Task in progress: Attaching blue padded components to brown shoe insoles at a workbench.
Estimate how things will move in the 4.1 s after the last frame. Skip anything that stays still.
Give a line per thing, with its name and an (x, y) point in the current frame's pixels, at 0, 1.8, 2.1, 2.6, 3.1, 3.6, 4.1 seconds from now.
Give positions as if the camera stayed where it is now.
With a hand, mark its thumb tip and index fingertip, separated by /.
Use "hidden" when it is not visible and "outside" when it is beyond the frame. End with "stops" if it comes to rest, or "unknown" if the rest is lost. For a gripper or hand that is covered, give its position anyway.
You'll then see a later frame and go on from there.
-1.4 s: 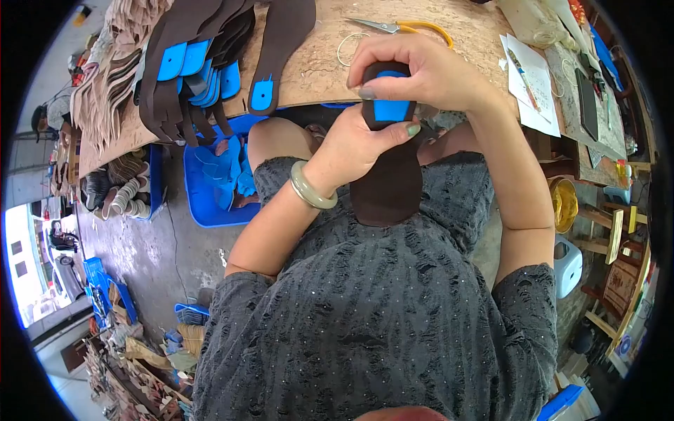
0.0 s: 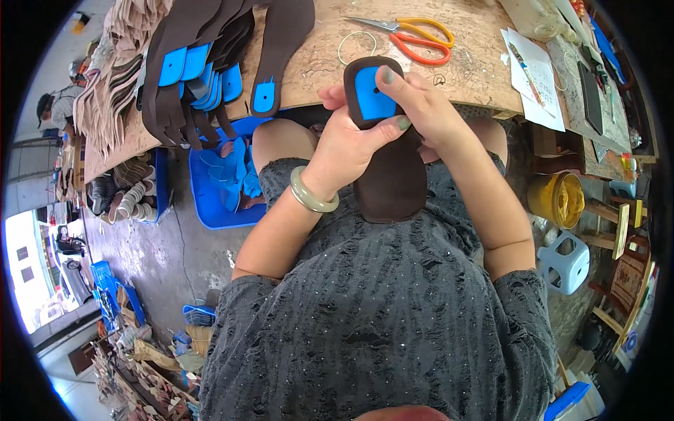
brown insole with blue heel pad: (385, 145) (361, 134) (359, 136) (348, 133) (340, 143) (327, 122) (339, 117)
left hand: (404, 125)/(405, 112) (349, 87)/(357, 84) (338, 88)/(349, 85) (340, 89)/(335, 81) (312, 128)/(336, 83) (259, 127)/(322, 42) (295, 94)/(339, 56)
right hand: (374, 76)/(350, 96) (365, 120)/(369, 102) (363, 115)/(359, 110) (355, 110)/(357, 109) (342, 125)/(345, 121) (316, 123)/(324, 86) (345, 89)/(331, 89)

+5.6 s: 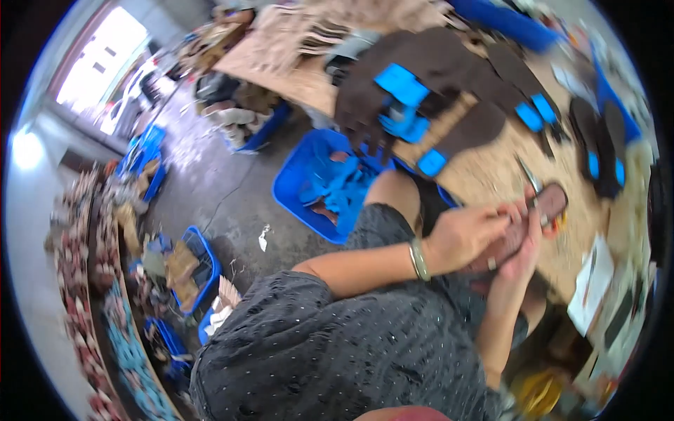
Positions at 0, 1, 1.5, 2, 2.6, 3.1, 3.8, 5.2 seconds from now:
brown insole with blue heel pad: (511, 232) (500, 220) (491, 218) (484, 237) (471, 211) (467, 205) (473, 200) (534, 225)
left hand: (495, 234)/(504, 220) (497, 215)/(497, 232) (493, 200)/(501, 214) (496, 215)/(503, 227) (485, 185)/(502, 199) (481, 173)/(491, 182) (494, 171)/(505, 179) (512, 207)/(519, 191)
right hand: (534, 208)/(525, 186) (536, 194)/(499, 179) (516, 187)/(497, 185) (534, 202)/(517, 173) (535, 204)/(516, 192) (503, 228)/(503, 215) (501, 209)/(489, 211) (579, 209)/(563, 185)

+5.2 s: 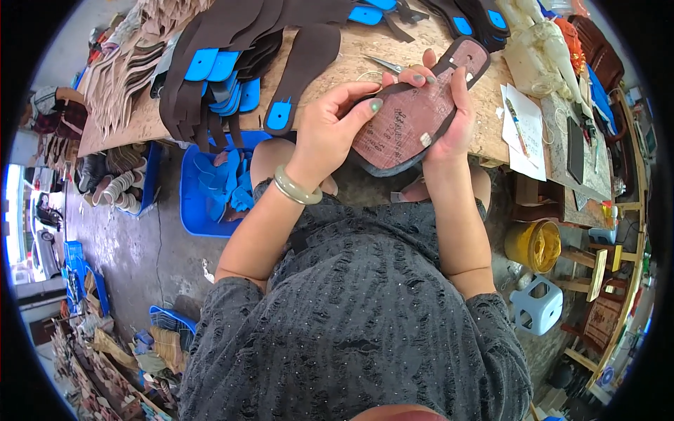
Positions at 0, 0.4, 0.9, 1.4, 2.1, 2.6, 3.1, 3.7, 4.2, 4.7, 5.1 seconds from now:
brown insole with blue heel pad: (419, 111) (416, 109) (357, 110) (365, 142) (363, 76) outside (436, 0) stops
brown insole with blue heel pad and loose edge flaps: hidden outside outside outside outside outside outside outside (321, 77) (314, 108) (303, 88)
left hand: (377, 107)/(378, 87) (372, 111)/(370, 92) (326, 116)/(367, 104) (359, 144)/(385, 160) (349, 86)/(360, 79) (320, 96)/(321, 83) (337, 117)/(335, 101) (331, 103)/(320, 78) (317, 79)/(316, 66) (296, 97)/(302, 83) (321, 113)/(338, 102)
right hand: (461, 69)/(427, 54) (457, 73)/(422, 53) (349, 146)/(325, 114) (380, 144)/(367, 86) (390, 165)/(404, 111) (450, 33)/(453, 10) outside outside (335, 80)/(338, 66) (327, 78)/(322, 75) (322, 58)/(322, 63)

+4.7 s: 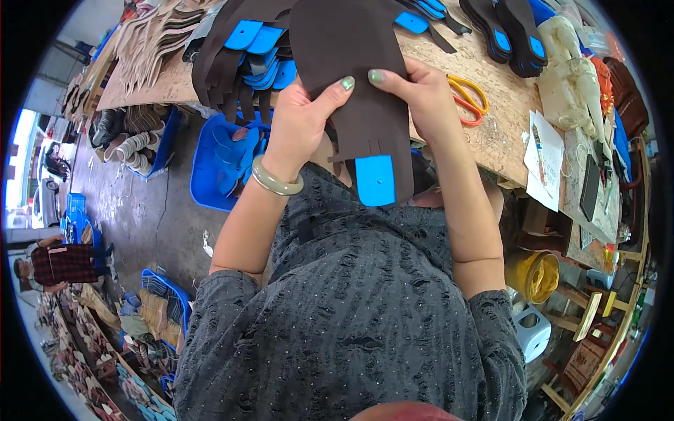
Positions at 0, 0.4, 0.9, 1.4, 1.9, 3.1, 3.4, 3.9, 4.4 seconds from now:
brown insole with blue heel pad and loose edge flaps: (360, 95) (353, 73) (300, 74) (341, 119) (347, 140) (360, 145) (370, 110) (373, 120) (381, 146)
left hand: (344, 80)/(350, 69) (364, 102)/(380, 95) (338, 89)/(340, 74) (385, 130)/(386, 113) (395, 159)/(400, 131) (393, 168)/(399, 144) (383, 123)/(387, 115) (371, 139)/(392, 142) (373, 173)/(384, 179)
right hand: (377, 69)/(370, 66) (374, 49)/(372, 55) (340, 50)/(341, 42) (406, 136)/(408, 131) (414, 156)/(414, 141) (415, 157)/(414, 138) (405, 150)/(408, 149) (372, 183)/(398, 165) (364, 211)/(399, 142)

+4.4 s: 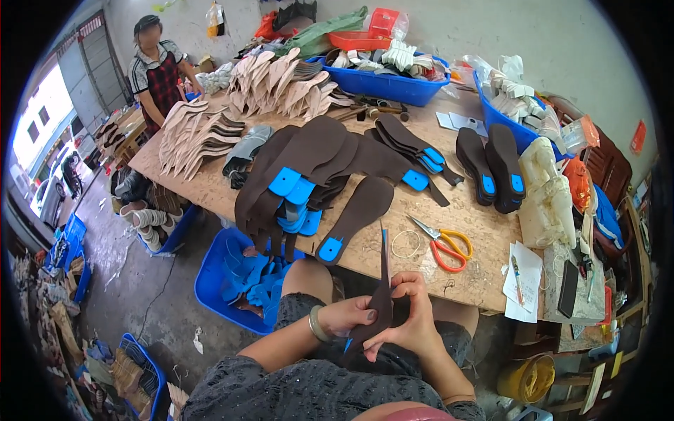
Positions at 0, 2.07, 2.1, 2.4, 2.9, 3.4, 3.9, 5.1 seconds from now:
brown insole with blue heel pad and loose edge flaps: (381, 300) (407, 271) (407, 272) (405, 261) (403, 253) (418, 247) (416, 241) (419, 232)
left hand: (373, 317)/(380, 320) (408, 281)/(413, 287) (408, 281)/(413, 288) (407, 271)/(412, 281) (403, 263)/(411, 267) (401, 273)/(398, 269) (410, 285)/(412, 261) (406, 276)/(410, 241)
right hand: (363, 343)/(394, 296) (434, 277)/(443, 272) (433, 276)/(443, 272) (432, 272)/(438, 263) (424, 269)/(429, 259) (422, 259)/(423, 255) (425, 248)/(426, 248) (418, 264)/(416, 259)

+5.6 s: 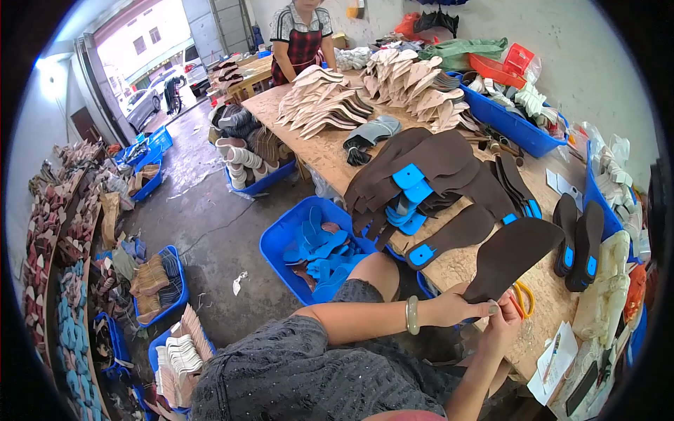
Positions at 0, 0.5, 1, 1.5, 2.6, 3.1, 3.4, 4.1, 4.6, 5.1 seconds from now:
brown insole with blue heel pad and loose edge flaps: (500, 268) (475, 247) (471, 238) (477, 247) (458, 238) (462, 241) (471, 251) (484, 269) (435, 303) (447, 315)
left hand: (491, 309)/(499, 298) (482, 279)/(490, 283) (479, 272)/(486, 278) (482, 286)/(487, 284) (478, 280)/(483, 279) (481, 286)/(486, 282) (479, 297)/(486, 293) (474, 313)/(497, 286) (466, 325)/(456, 317) (484, 320)/(478, 315)
right hand: (492, 303)/(495, 294) (481, 304)/(476, 288) (483, 316)/(489, 293) (472, 307)/(477, 291) (477, 313)/(478, 306) (473, 316)/(476, 309) (471, 319)/(472, 313) (506, 301)/(509, 295) (502, 299)/(497, 288) (515, 297)/(518, 289)

